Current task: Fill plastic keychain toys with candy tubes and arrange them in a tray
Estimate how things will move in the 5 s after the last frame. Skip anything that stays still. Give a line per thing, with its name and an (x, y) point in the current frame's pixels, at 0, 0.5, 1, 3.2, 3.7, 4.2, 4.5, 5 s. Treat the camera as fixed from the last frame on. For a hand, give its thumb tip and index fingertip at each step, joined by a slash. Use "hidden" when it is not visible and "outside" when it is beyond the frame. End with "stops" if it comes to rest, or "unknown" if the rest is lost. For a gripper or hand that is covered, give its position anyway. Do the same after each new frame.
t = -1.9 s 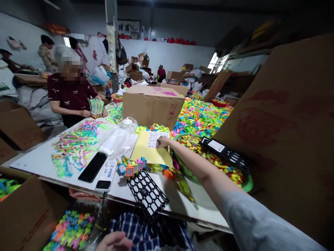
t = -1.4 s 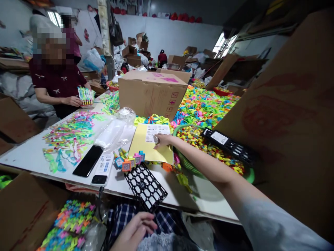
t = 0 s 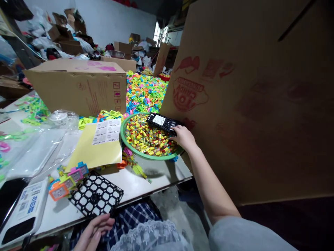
yellow label sheet: (98, 144) (98, 144) (98, 144) outside outside outside outside outside
black perforated tray: (165, 123) (172, 118) (163, 123) (164, 127) stops
right hand: (172, 136)/(170, 131) (183, 128)/(181, 126) (168, 136)/(166, 131) outside outside outside unknown

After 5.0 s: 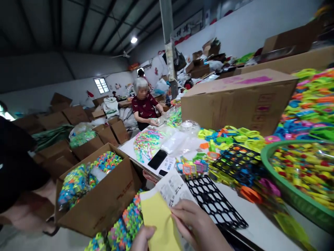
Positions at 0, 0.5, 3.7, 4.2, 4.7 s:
yellow label sheet: (164, 216) (187, 248) (201, 134) stops
right hand: (176, 214)/(170, 221) (194, 215)/(186, 212) unknown

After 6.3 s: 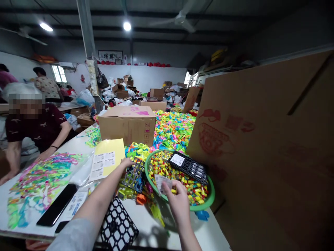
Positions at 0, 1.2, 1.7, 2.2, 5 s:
black perforated tray: (134, 175) (130, 188) (129, 186) (129, 186) (187, 168)
white printed sticker: (163, 184) (127, 167) (127, 168) (129, 169) (175, 158)
left hand: (138, 159)/(136, 158) (113, 161)/(124, 163) (123, 170)/(120, 164) (122, 170)/(119, 164) unknown
right hand: (164, 183)/(166, 188) (130, 164)/(136, 169) (130, 164)/(134, 171) (136, 164)/(144, 166) (152, 192)/(152, 184)

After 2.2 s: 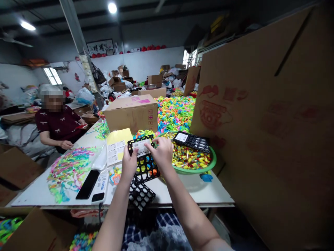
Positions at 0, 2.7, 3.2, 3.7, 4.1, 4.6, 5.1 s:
black tray with a row of toys: (141, 195) (141, 195) (141, 195) (141, 195) (138, 193) (135, 198) (133, 198)
black perforated tray: (144, 159) (192, 143) stops
white printed sticker: (142, 147) (180, 136) stops
pink keychain toy with candy tube: hidden (158, 171) (158, 171) (150, 167) (144, 164) (137, 160) (138, 167)
right hand: (147, 141)/(153, 143) (164, 161)/(162, 157) (164, 177)/(166, 180) unknown

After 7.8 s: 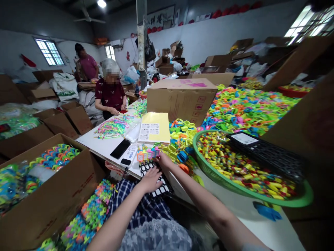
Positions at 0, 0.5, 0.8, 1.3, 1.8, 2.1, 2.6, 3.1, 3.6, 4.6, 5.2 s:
black tray with a row of toys: (154, 178) (158, 175) (157, 176) (160, 176) (159, 176) (158, 176) (163, 174) (161, 174) (159, 174) (161, 176) (158, 181)
yellow keychain toy with candy tube: hidden hidden hidden (162, 156) (150, 164) (147, 164) (149, 162) (147, 163) stops
yellow keychain toy with candy tube: hidden hidden hidden hidden hidden hidden hidden hidden hidden (177, 143) (159, 156)
left hand: (162, 182)/(162, 173) (164, 178)/(165, 169) (151, 183)/(152, 172) (150, 182)/(147, 172) (151, 183)/(149, 175) (146, 174)/(147, 169) (148, 166)/(148, 167) (148, 166)/(148, 164) (148, 166)/(148, 164) (147, 166)/(146, 162) (147, 166)/(146, 162)

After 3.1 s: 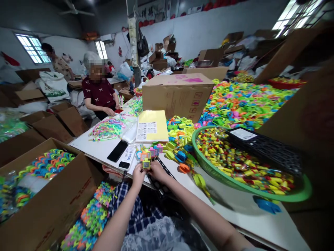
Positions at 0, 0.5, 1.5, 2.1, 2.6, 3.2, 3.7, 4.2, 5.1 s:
black tray with a row of toys: (161, 174) (159, 175) (161, 176) (158, 182) (156, 182) (157, 183) (158, 184) (160, 181) (158, 180)
yellow keychain toy with candy tube: hidden hidden (176, 142) (158, 157) (154, 161) (153, 162) (151, 163) stops
right hand: (148, 170)/(147, 171) (171, 178)/(164, 177) (174, 150)/(173, 152) (153, 168)/(152, 166) (147, 168)/(145, 164) (149, 168)/(145, 163) (150, 169)/(146, 165) (149, 170)/(148, 165) (184, 159)/(182, 158)

